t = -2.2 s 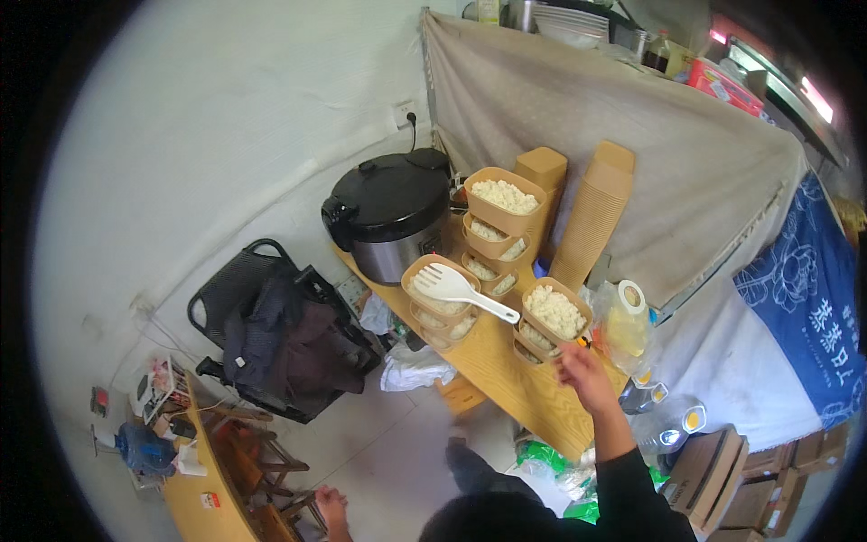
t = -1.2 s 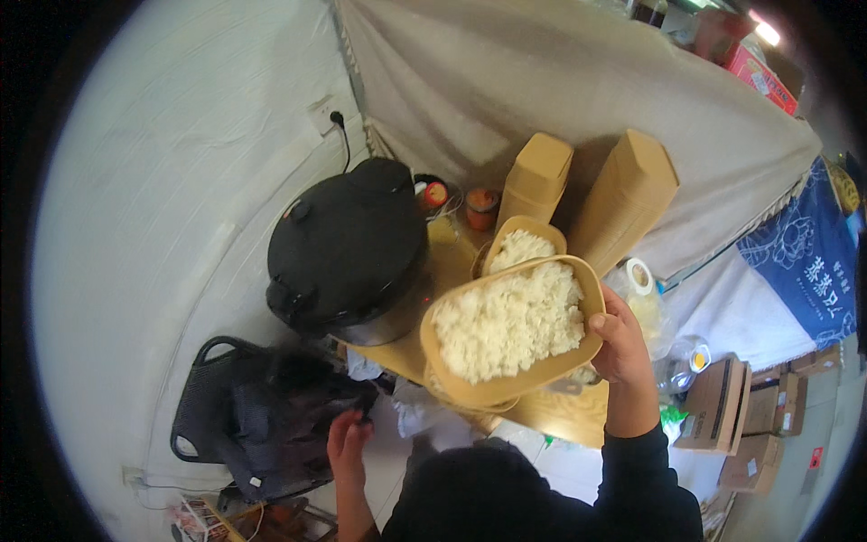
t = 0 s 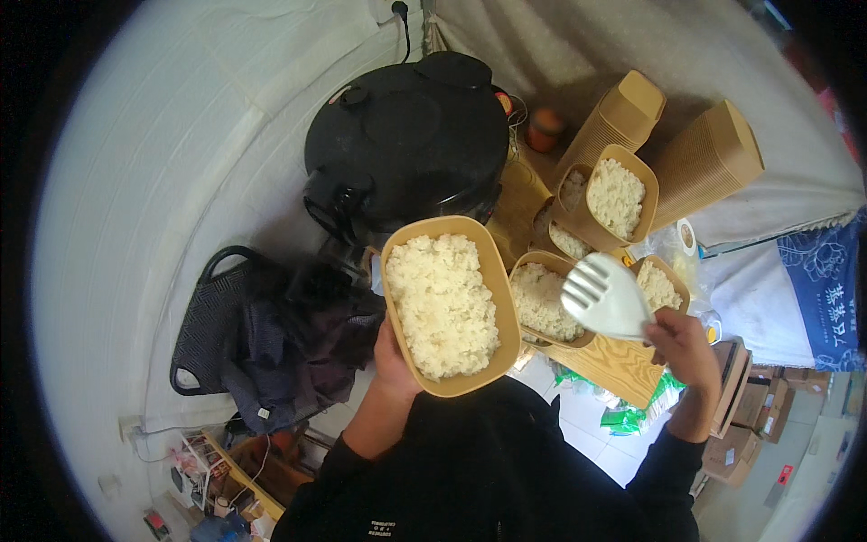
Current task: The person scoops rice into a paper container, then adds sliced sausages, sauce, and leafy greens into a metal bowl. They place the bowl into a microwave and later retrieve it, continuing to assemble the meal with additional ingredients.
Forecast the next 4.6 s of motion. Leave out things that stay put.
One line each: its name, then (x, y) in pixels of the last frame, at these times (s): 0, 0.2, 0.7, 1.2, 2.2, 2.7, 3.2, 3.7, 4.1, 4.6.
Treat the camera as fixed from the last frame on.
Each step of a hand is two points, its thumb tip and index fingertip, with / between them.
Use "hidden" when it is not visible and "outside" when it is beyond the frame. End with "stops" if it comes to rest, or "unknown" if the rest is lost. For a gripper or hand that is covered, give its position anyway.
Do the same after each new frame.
paper container of rice: (448, 305) (471, 312) (486, 328) (496, 351) (448, 388) (476, 379) (527, 426) (622, 523) outside (721, 528)
white slotted rice paddle: (618, 306) (593, 331) (535, 362) (533, 374) (623, 284) (566, 308) (582, 315) (582, 315) (582, 315) hidden
left hand: (389, 307)/(431, 277) (403, 307)/(451, 280) (417, 319)/(467, 297) (468, 388)/(478, 327) (390, 365)/(455, 344) (396, 374)/(453, 349) (518, 404)/(534, 398) (619, 482)/(611, 487) (668, 536)/outside (720, 509)/(713, 520)
right hand: (646, 328)/(648, 331) (654, 334)/(660, 326) (596, 356)/(612, 352) (580, 370)/(584, 365) (646, 318)/(649, 309) (601, 327)/(610, 304) (584, 459)/(533, 442) outside/(592, 526) outside outside/(663, 541)

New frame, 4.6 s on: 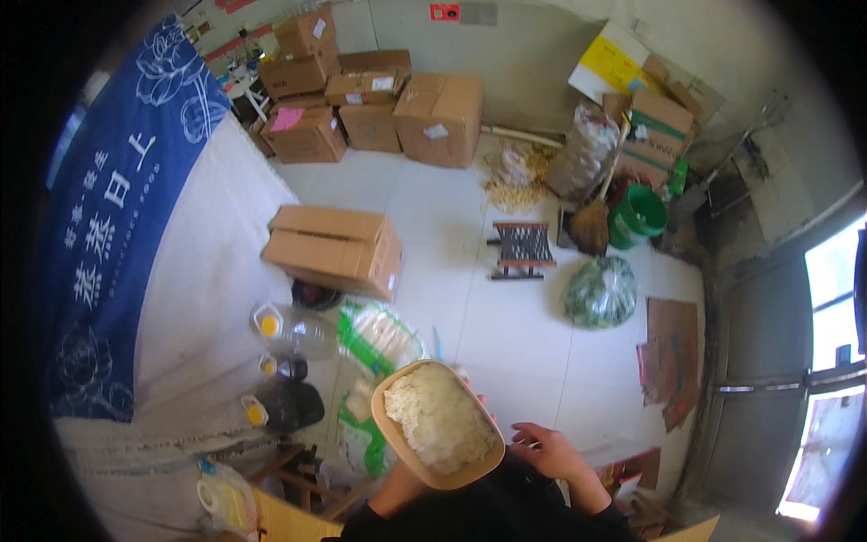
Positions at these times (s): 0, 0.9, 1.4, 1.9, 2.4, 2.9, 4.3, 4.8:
paper container of rice: (438, 424) (333, 76) (260, 52) (203, 92) (154, 134) (115, 182) (88, 359) (93, 391)
left hand: (412, 396)/(450, 375) (319, 114)/(338, 103) (251, 83)/(262, 74) (200, 117)/(205, 110) (158, 157)/(158, 153) (120, 197)/(125, 201) (104, 364)/(106, 367) (105, 381)/(109, 382)
right hand: (519, 446)/(518, 427) (432, 84)/(434, 79) (361, 83)/(368, 84) (254, 88)/(255, 88) (172, 127)/(174, 138) (129, 176)/(130, 187) (95, 351)/(99, 355) (99, 383)/(103, 387)

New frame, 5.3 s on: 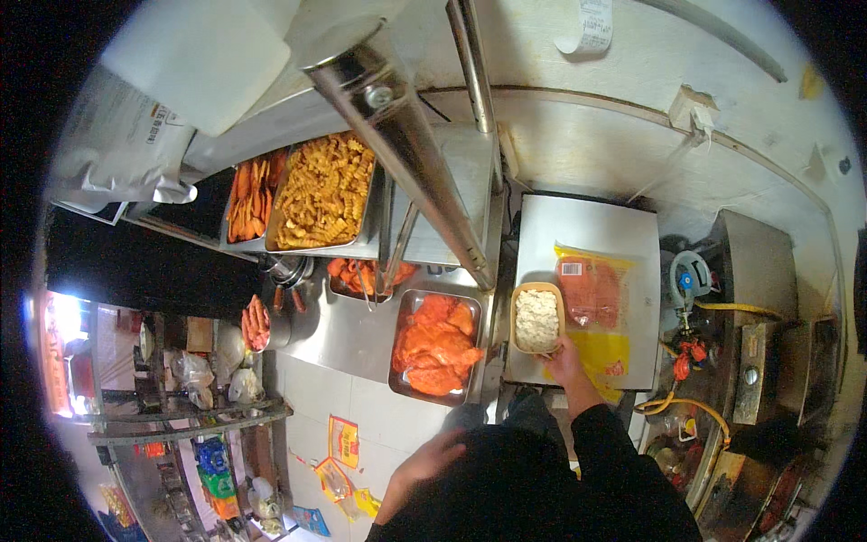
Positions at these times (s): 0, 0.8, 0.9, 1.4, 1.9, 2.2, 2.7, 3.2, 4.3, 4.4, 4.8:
left hand: (463, 448)/(461, 432) outside outside outside (541, 499)/(555, 474) (614, 503)/(630, 475) (647, 503)/(662, 483) (672, 464)/(680, 448) (662, 419)/(663, 409) (621, 438)/(613, 434) (505, 464)/(498, 460)
right hand: (555, 336)/(544, 329) (568, 377)/(566, 375) (562, 387)/(561, 385) (563, 430)/(571, 424) (552, 491)/(550, 494) (608, 479)/(612, 477) (596, 497)/(591, 499) (686, 490)/(680, 498) (584, 506)/(582, 506) (604, 496)/(601, 496) (608, 462)/(608, 460)

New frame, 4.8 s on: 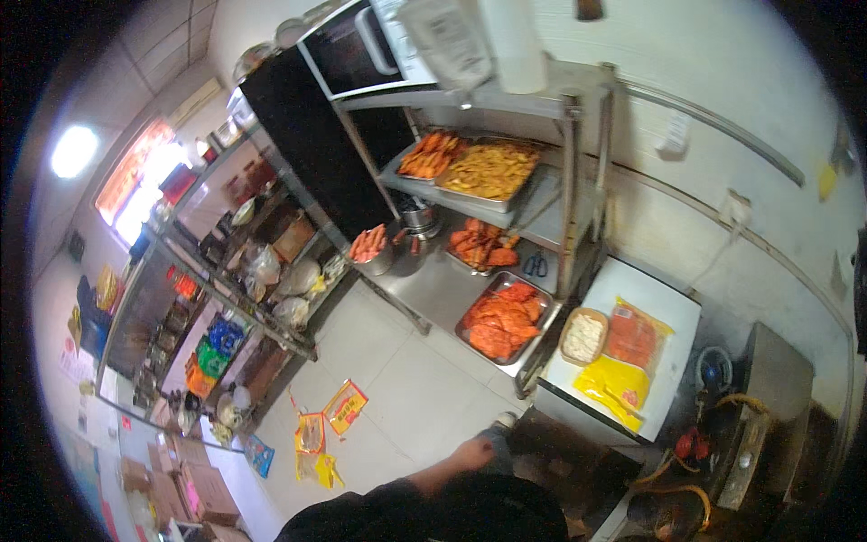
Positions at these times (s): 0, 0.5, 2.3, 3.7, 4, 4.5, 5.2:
small steel pot with wooden handle: (419, 217) (419, 217) (439, 240) (420, 221) stops
bunch of whole sausages: (374, 241) (374, 241) (374, 241) (381, 242) (379, 245) (455, 160) (457, 175)
left hand: (494, 453)/(489, 452) (421, 299)/(417, 293) (474, 235)/(470, 232) (374, 243)/(368, 250) (350, 242)/(357, 241) (366, 252)/(362, 249) (371, 251)/(366, 247)
right hand: (577, 520)/(577, 521) (538, 429)/(547, 425) (427, 303)/(440, 296) (379, 254)/(389, 235) (381, 251)/(385, 238) (462, 172)/(468, 175) (468, 230)/(474, 214)

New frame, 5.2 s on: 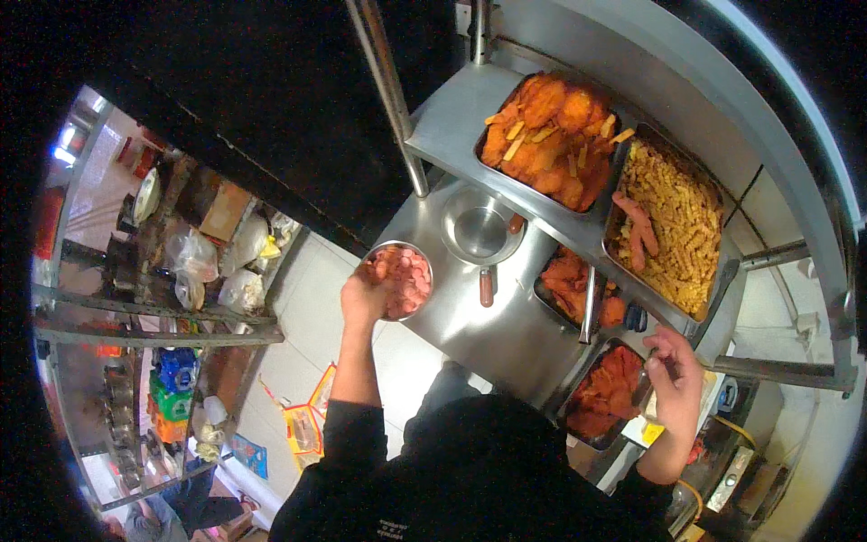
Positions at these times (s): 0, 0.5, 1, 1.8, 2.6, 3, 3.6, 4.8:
bunch of whole sausages: (375, 274) (590, 342) (682, 359) (689, 272) (687, 281) stops
left hand: (393, 284)/(376, 268) (602, 359)/(591, 336) (450, 293)/(434, 267) (410, 297)/(411, 275) (423, 296)/(426, 270) (422, 297)/(422, 283) (419, 288)/(420, 270) (397, 263)/(404, 261)
right hand: (650, 364)/(659, 331) (629, 347)/(602, 329) (663, 358)/(701, 323) (688, 278)/(713, 255) (720, 309)/(733, 288) (719, 319)/(734, 297) (706, 343)/(720, 314) (448, 273)/(431, 269)

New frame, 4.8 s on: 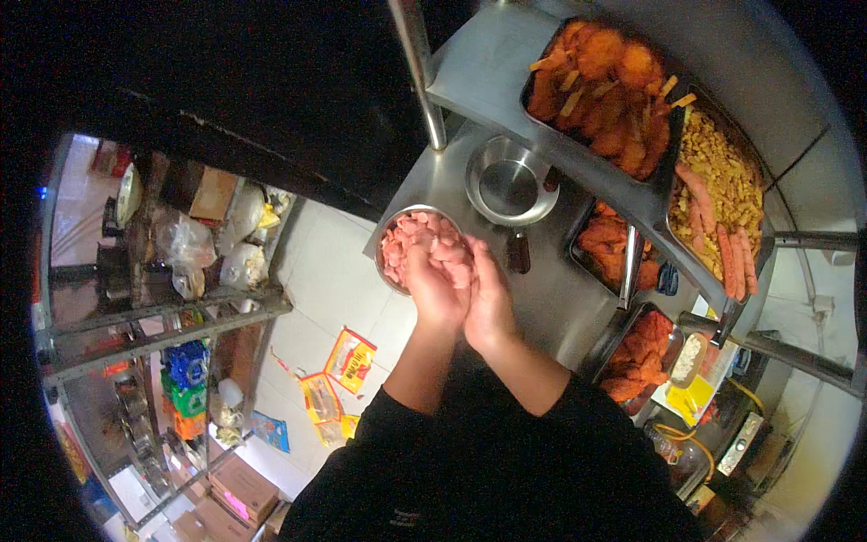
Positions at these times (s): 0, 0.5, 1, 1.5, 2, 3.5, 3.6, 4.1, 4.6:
handful of sausage slices: (448, 257) (417, 362) (410, 534) outside outside outside outside outside outside
left hand: (422, 235)/(430, 232) (343, 401)/(381, 362) outside/(379, 538) outside outside outside outside outside outside
right hand: (485, 245)/(461, 238) (441, 312)/(413, 323) (393, 516)/(377, 522) outside outside outside outside outside outside

